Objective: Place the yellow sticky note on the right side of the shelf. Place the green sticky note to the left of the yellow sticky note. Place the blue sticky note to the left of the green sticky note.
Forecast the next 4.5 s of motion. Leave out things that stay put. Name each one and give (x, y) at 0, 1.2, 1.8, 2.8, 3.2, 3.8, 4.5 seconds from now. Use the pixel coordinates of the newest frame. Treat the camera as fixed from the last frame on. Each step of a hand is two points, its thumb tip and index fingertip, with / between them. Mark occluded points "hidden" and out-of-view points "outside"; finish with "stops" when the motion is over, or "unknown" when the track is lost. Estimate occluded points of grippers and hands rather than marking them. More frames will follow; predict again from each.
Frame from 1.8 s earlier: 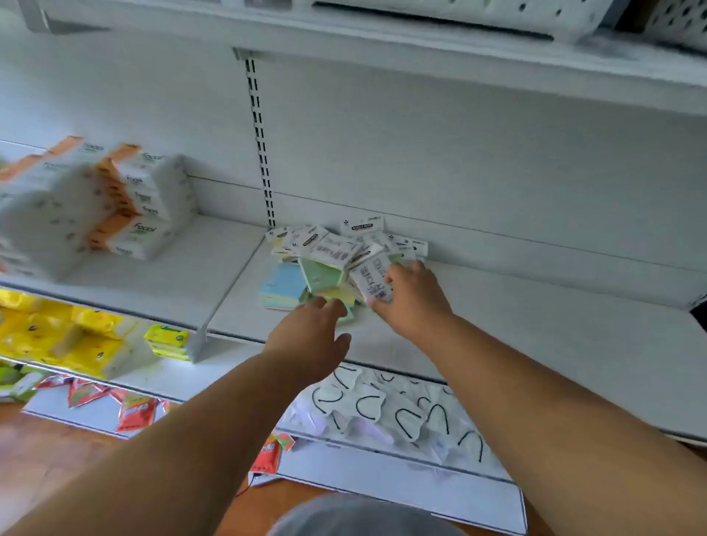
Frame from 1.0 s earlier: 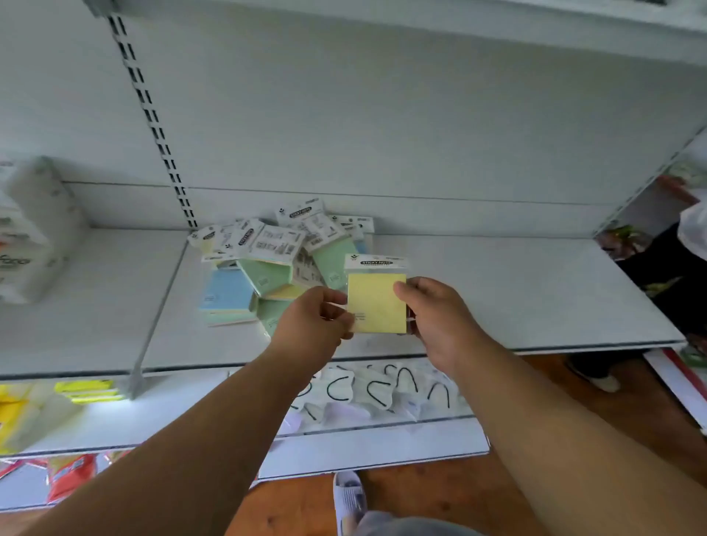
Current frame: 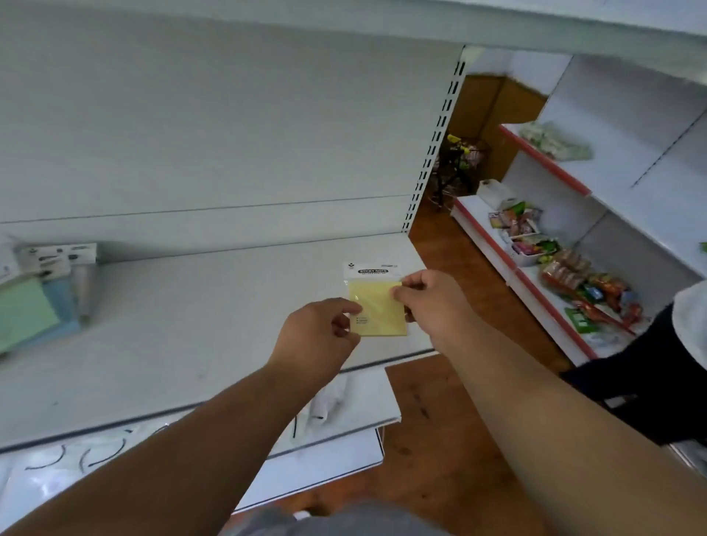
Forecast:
yellow sticky note pack: (376, 302) hidden (392, 258) stops
green sticky note pack: (22, 312) (22, 312) (22, 312) (174, 296) (302, 275) (317, 264) (318, 259)
blue sticky note pack: (61, 309) (61, 309) (61, 309) (61, 309) (61, 309) (61, 309) (40, 308)
left hand: (353, 334)/(364, 311) (364, 293)/(359, 279) (19, 436)/(23, 411) (136, 334)/(128, 305) (276, 300)/(285, 282) (298, 279)/(306, 263) (34, 340)/(21, 319)
right hand: (390, 284)/(397, 283) (372, 255)/(381, 257) (57, 353)/(72, 354) (190, 287)/(198, 280) (314, 269)/(321, 268) (332, 248)/(339, 241) (63, 305)/(78, 301)

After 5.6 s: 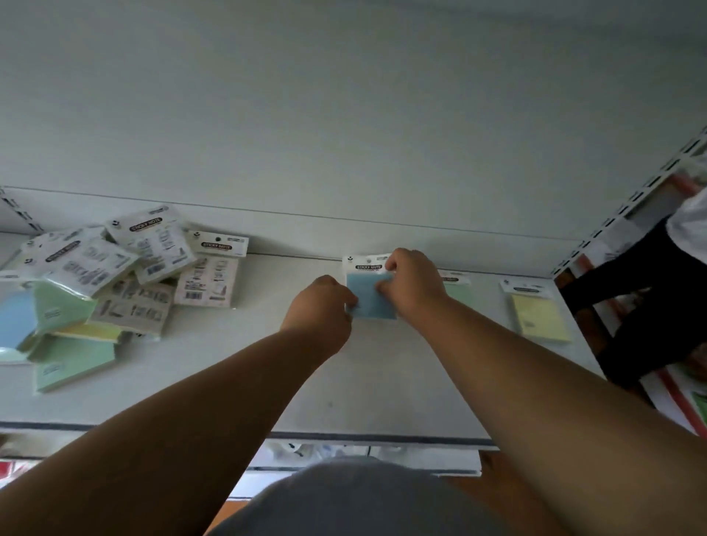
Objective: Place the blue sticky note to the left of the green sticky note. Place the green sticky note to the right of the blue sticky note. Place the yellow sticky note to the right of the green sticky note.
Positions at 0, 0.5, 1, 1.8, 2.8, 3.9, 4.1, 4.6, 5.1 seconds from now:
green sticky note pack: (210, 276) (210, 276) (201, 272) (409, 335) (449, 298) stops
yellow sticky note pack: (155, 243) (155, 243) (155, 243) (155, 243) (155, 243) (145, 233) (140, 253) (295, 301) (524, 305)
left hand: (345, 310)/(356, 301) (283, 315)/(281, 297) (199, 317)/(193, 278) (388, 359)/(381, 318) (427, 319)/(415, 298) (137, 256)/(149, 261) (145, 262)/(151, 274) (267, 328)/(268, 306) (508, 326)/(506, 302)
right hand: (383, 284)/(388, 269) (308, 290)/(319, 284) (220, 283)/(201, 276) (425, 323)/(440, 317) (441, 282)/(446, 282) (183, 245)/(180, 258) (159, 258)/(149, 268) (313, 290)/(319, 291) (544, 289)/(548, 290)

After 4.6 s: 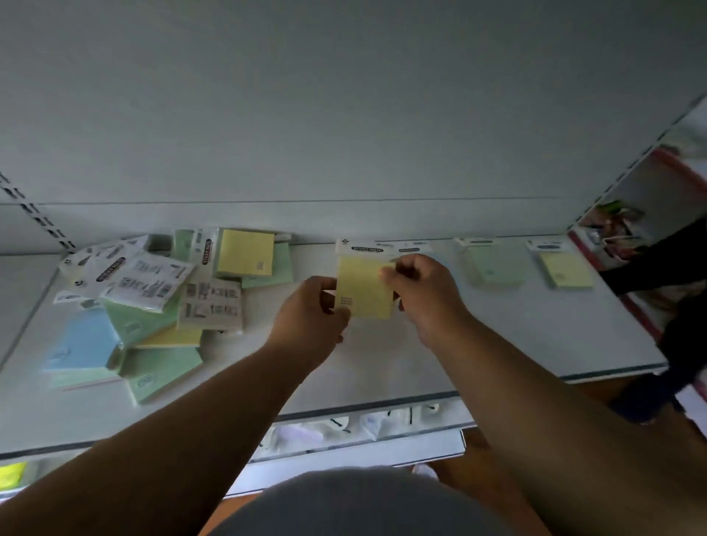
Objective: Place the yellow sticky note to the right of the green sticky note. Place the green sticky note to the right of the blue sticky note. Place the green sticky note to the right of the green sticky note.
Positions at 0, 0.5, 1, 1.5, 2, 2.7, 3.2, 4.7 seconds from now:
yellow sticky note pack: (365, 282) (559, 259) (556, 262) (564, 263) (564, 263) (564, 263) (564, 263) hidden
yellow sticky note pack: (240, 252) (240, 252) (240, 252) (240, 252) (240, 252) (248, 236) (485, 260) (570, 258)
left hand: (345, 310)/(343, 289) (553, 279)/(549, 258) (559, 273)/(549, 261) (488, 276)/(486, 263) (249, 300)/(242, 282) (253, 280)/(236, 277) (473, 283)/(462, 253) (431, 300)/(432, 293)
right hand: (381, 269)/(387, 269) (576, 242)/(577, 243) (578, 247)/(579, 242) (508, 246)/(512, 245) (270, 273)/(273, 263) (268, 267)/(270, 259) (516, 253)/(517, 256) (441, 249)/(457, 256)

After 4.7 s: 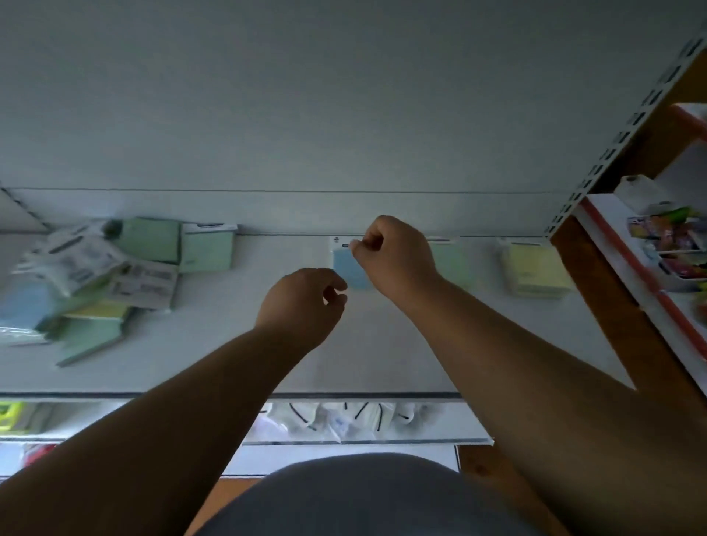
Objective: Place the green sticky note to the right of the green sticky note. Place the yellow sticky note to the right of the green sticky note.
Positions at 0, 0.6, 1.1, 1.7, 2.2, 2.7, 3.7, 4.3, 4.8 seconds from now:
green sticky note pack: (207, 248) (218, 250) (288, 263) (442, 257) (437, 261) (445, 260) (445, 260) (445, 260) hidden
green sticky note pack: (141, 285) (141, 285) (141, 285) (141, 285) (141, 285) (141, 285) (165, 266) (331, 284) (450, 247)
left hand: (341, 294)/(345, 288) (168, 291)/(173, 261) (248, 290)/(246, 273) (417, 267)/(427, 262) (422, 275)/(424, 256) (228, 274)/(230, 264) (108, 265)/(115, 287) (302, 299)/(288, 276) (433, 272)/(431, 259)
right hand: (354, 241)/(369, 249) (205, 240)/(226, 245) (293, 251)/(296, 245) (462, 237)/(471, 247) (454, 242)/(458, 241) (264, 244)/(273, 248) (177, 267)/(170, 255) (346, 272)/(349, 273) (467, 233)/(484, 220)

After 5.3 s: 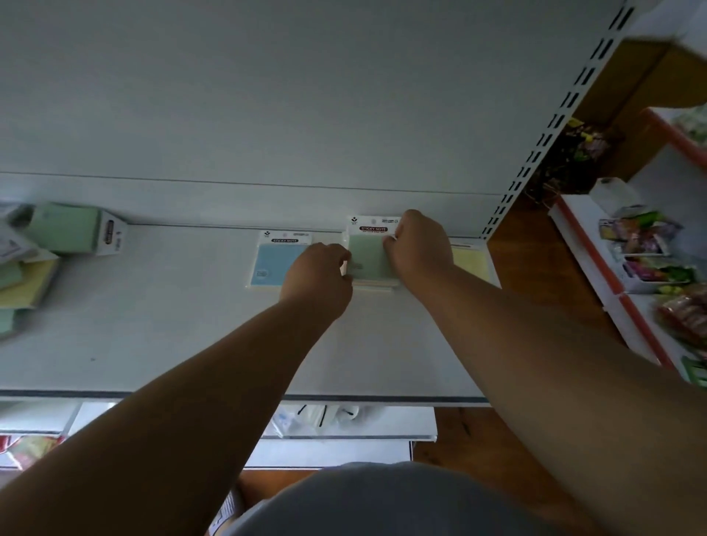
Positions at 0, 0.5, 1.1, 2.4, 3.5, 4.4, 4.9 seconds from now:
yellow sticky note pack: outside outside outside (338, 283) (446, 266) (460, 260) (468, 257)
green sticky note pack: outside outside outside outside hidden outside (15, 257)
left hand: (344, 273)/(346, 251) (201, 280)/(209, 266) outside (299, 301)/(291, 289) (427, 267)/(421, 258) outside outside
right hand: (392, 234)/(401, 231) (222, 238)/(231, 246) (23, 249)/(51, 233) (338, 271)/(352, 281) (458, 240)/(468, 237) outside/(11, 262) (26, 247)/(39, 246)

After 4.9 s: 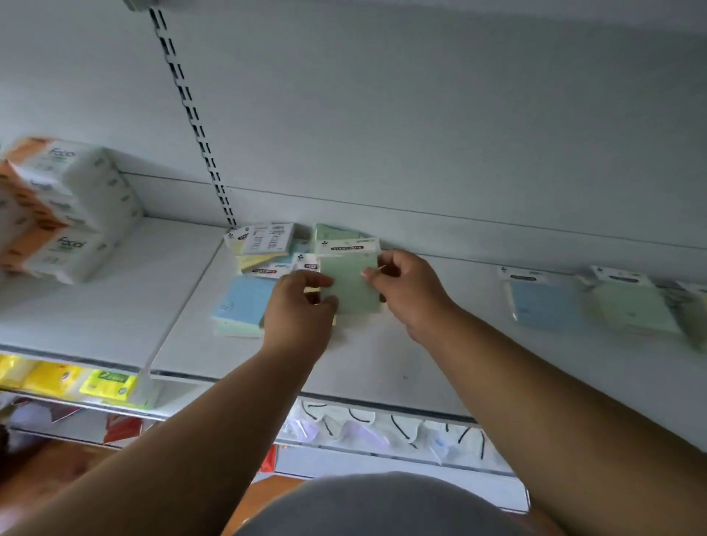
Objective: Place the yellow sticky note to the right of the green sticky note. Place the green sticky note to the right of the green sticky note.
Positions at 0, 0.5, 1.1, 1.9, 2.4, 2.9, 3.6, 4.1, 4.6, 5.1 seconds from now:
green sticky note pack: (349, 277) (617, 305) (638, 301) stops
yellow sticky note pack: (308, 264) (308, 264) (308, 264) (308, 264) (352, 277) (616, 359) outside outside hidden hidden
green sticky note pack: (317, 334) (317, 334) (317, 334) (317, 334) (317, 334) (317, 334) (317, 334) (317, 334) (320, 328) (324, 322)
left hand: (329, 299)/(330, 285) (590, 326)/(603, 299) (629, 304)/(618, 289) (344, 297)/(343, 282) (326, 298)/(333, 278) (579, 386)/(588, 369) outside (639, 402)/(638, 386) (335, 333)/(334, 314) (308, 338)/(310, 310)
right hand: (362, 270)/(365, 269) (631, 294)/(649, 292) (663, 296)/(668, 285) (379, 276)/(377, 281) (364, 271)/(367, 266) (628, 345)/(645, 347) outside (660, 364)/(679, 361) (366, 315)/(370, 311) (324, 306)/(328, 310)

